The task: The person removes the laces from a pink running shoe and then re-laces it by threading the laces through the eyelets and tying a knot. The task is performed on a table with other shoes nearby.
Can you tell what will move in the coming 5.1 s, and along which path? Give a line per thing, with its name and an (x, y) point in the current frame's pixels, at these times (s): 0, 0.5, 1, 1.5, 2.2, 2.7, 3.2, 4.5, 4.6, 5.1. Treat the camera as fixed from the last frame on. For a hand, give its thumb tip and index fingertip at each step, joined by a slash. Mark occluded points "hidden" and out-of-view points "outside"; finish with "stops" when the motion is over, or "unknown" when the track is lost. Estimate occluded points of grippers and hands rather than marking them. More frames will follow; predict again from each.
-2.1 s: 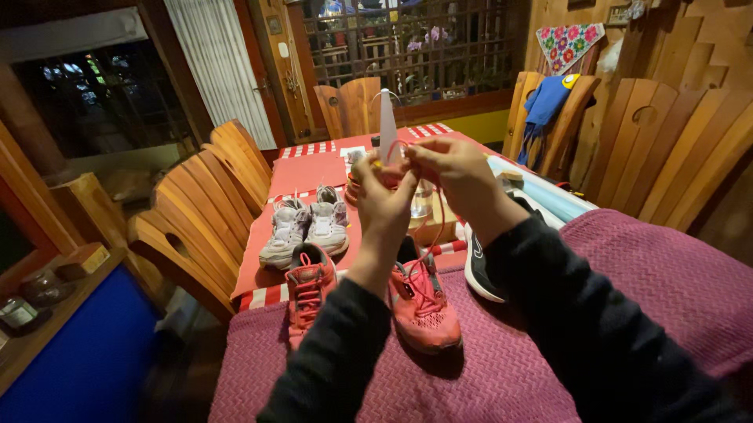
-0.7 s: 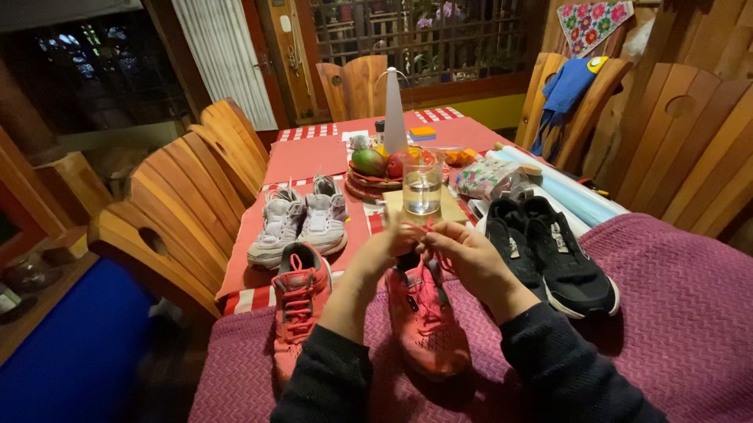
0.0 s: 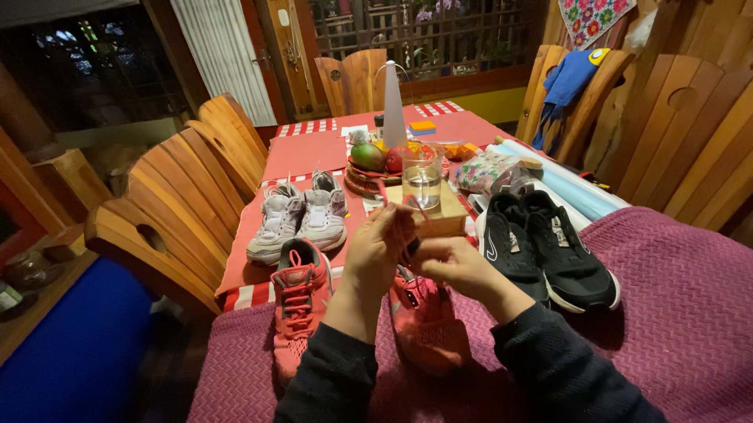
pink shoelace: (412, 241) (435, 237) (433, 239) (417, 263) (414, 254) (432, 253) (432, 254) (408, 213) (401, 224) (401, 256)
left hand: (389, 207)/(404, 210) (420, 225)/(431, 226) (421, 232)/(424, 214) (421, 224)/(440, 229) (409, 217)/(431, 229) (421, 229)/(433, 247) (420, 230)/(426, 251) (387, 210)/(400, 219) (381, 210)/(397, 218) (380, 216)/(392, 228)
right hand: (420, 269)/(413, 272) (457, 210)/(437, 219) (437, 225)/(424, 235) (412, 263)/(407, 263) (424, 264)/(416, 265) (445, 224)/(433, 221) (440, 228)/(429, 223) (514, 198)/(513, 191) (482, 213)/(496, 194) (417, 332)/(425, 326)

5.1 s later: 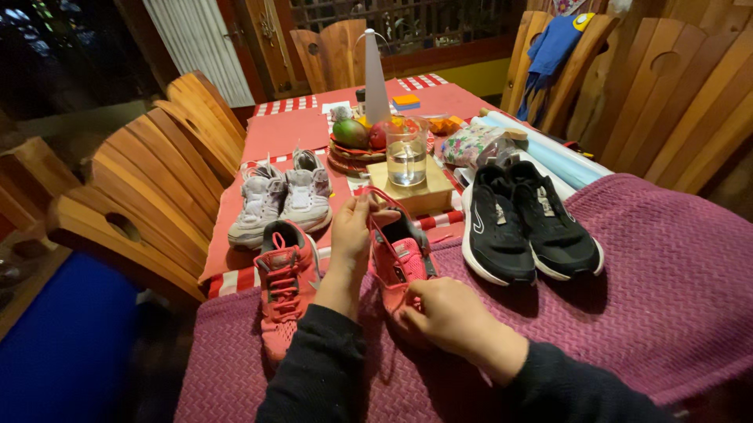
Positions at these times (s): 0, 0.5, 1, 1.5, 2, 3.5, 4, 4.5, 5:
pink running shoe: (402, 268) (402, 268) (402, 268) (402, 268) (402, 268) (402, 268) (413, 312) (414, 309) (416, 304)
pink shoelace: (385, 233) (381, 237) (386, 259) (391, 261) (394, 269) (393, 274) (399, 268) (399, 242) (393, 230)
left hand: (362, 194)/(374, 205) (362, 196)/(373, 204) (361, 209)/(371, 215) (370, 209)/(379, 219) (368, 211)/(377, 220) (359, 213)/(370, 217) (364, 208)/(374, 215) (384, 173)/(391, 184) (369, 158)/(381, 165)
right hand: (402, 308)/(411, 301) (403, 311)/(410, 304) (403, 327)/(409, 329) (406, 329)/(416, 328) (424, 304)/(422, 301) (429, 357)/(437, 340) (414, 356)/(446, 286) (416, 359)/(435, 292) (419, 359)/(433, 291)

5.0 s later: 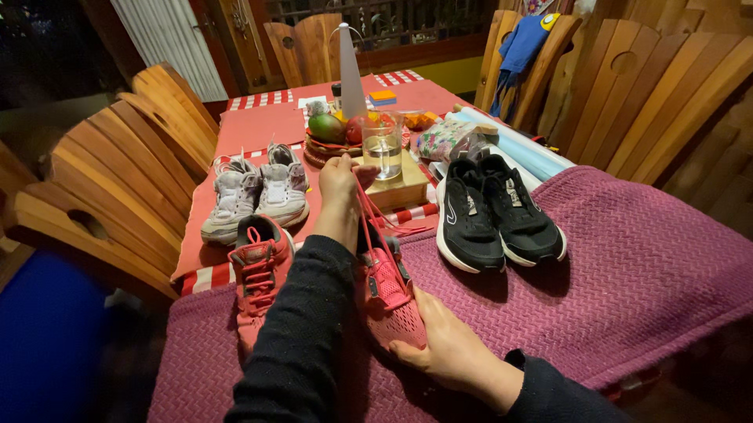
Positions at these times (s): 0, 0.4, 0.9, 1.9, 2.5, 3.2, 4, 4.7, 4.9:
pink running shoe: (388, 291) (388, 291) (384, 287) (388, 293) (389, 297) (381, 297) (375, 299) (371, 305) (371, 305)
pink shoelace: (371, 223) (383, 222) (369, 199) (381, 253) (381, 270) (382, 274) (371, 275) (365, 302) (385, 269)
left hand: (345, 152)/(357, 159) (370, 135)/(372, 146) (346, 75)/(355, 91) (373, 287)/(371, 281) (384, 300)/(371, 289) (375, 291)/(376, 283) (347, 254)/(350, 250) (301, 235)/(310, 232) (392, 287)/(393, 272)
right hand: (395, 346)/(408, 280) (396, 344)/(405, 280) (396, 344)/(407, 277) (398, 282)/(388, 267) (394, 297)/(397, 284) (392, 297)/(390, 287) (385, 295)/(386, 290) (383, 285)/(378, 268) (390, 273)/(376, 274)

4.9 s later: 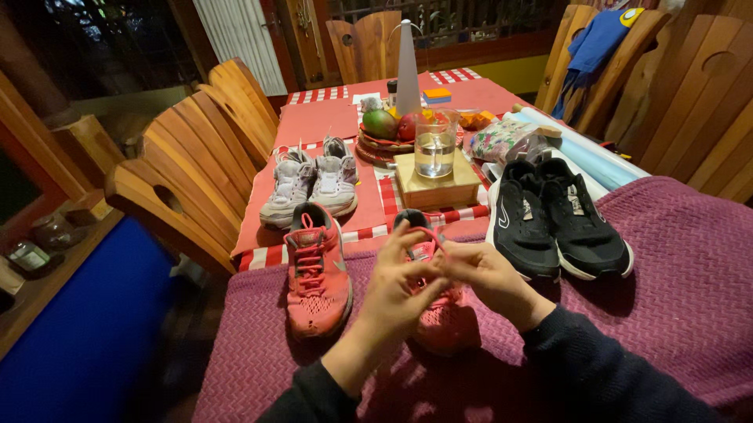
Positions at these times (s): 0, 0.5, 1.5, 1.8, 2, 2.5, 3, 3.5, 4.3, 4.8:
pink shoelace: (435, 264) (433, 270) (441, 250) (436, 258) (435, 257) (452, 253) (460, 247) (477, 242) (490, 318) (456, 335)
left hand: (441, 284)/(443, 269) (435, 279)/(433, 277) (443, 287)/(441, 285) (438, 279)/(436, 276) (440, 283)/(439, 278) (454, 295)/(449, 294) (457, 300)/(451, 298) (457, 302)/(451, 303) (409, 261)/(415, 251) (412, 286)/(408, 275)
right hand: (440, 269)/(424, 269) (441, 269)/(423, 262) (460, 231)/(448, 226) (447, 257)/(432, 251) (447, 250)/(438, 253) (464, 224)/(453, 230) (470, 230)/(454, 213) (490, 213)/(499, 190) (503, 202)/(498, 195) (438, 278)/(435, 278)

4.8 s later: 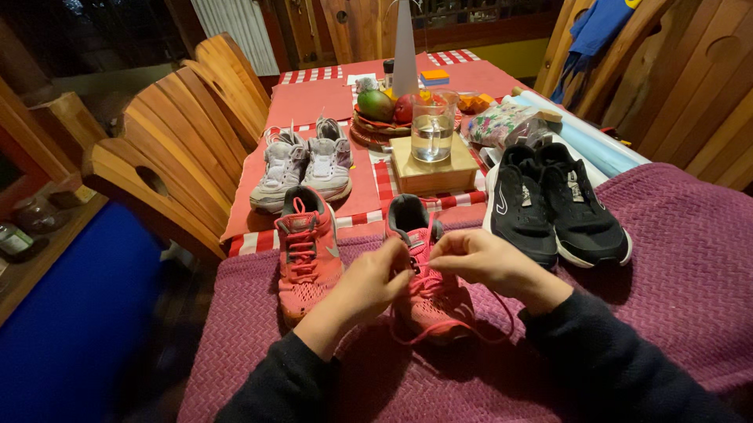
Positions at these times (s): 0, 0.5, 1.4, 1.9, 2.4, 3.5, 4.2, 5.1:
pink running shoe: (429, 282) (425, 281) (419, 283) (423, 279) (429, 273) (447, 271) (445, 275) (453, 273)
pink shoelace: (453, 323) (445, 325) (442, 325) (442, 322) (442, 322) (360, 247) (369, 295) (388, 268)
left hand: (409, 274)/(405, 263) (414, 289)/(423, 264) (417, 300)/(414, 270) (424, 298)/(415, 268) (419, 285)/(411, 260) (239, 208)/(234, 214) (325, 212)/(327, 205) (375, 261)/(374, 271)
right hand: (435, 266)/(432, 266) (430, 276)/(432, 277) (429, 280)/(424, 281) (426, 280)/(422, 282) (425, 277)/(421, 281) (459, 246)/(464, 243) (460, 251)/(466, 245) (459, 257)/(465, 251)

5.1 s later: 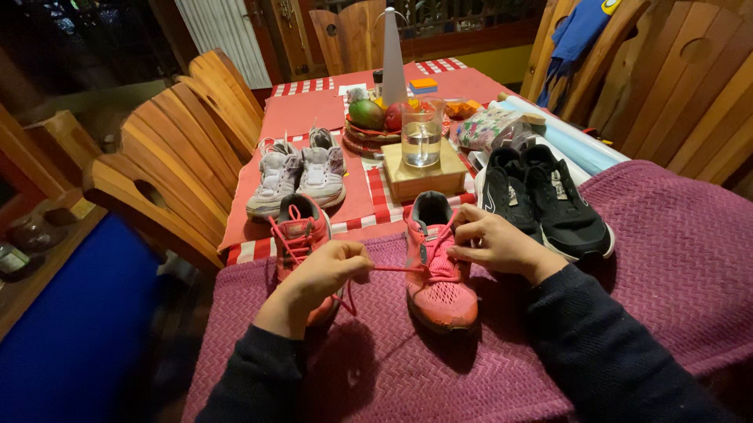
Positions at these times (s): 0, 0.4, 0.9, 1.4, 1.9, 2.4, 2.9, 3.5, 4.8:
pink shoelace: (382, 269) (402, 270) (420, 272) (422, 272) (422, 276) (421, 278) (423, 277) (416, 284) (402, 317)
left hand: (370, 262)/(369, 272) (391, 264)/(393, 269) (419, 271)/(414, 252) (423, 276)/(417, 272) (421, 278)/(418, 291) (422, 288)/(420, 276) (418, 285)/(419, 279) (421, 279)/(414, 275) (418, 277)/(418, 261)
right hand: (450, 256)/(456, 250) (448, 252)/(446, 243) (437, 277)/(436, 269) (433, 286)/(434, 276) (433, 285)/(436, 275) (436, 285)/(439, 276) (442, 277)/(433, 272) (437, 284)/(438, 276) (457, 223)/(451, 226)

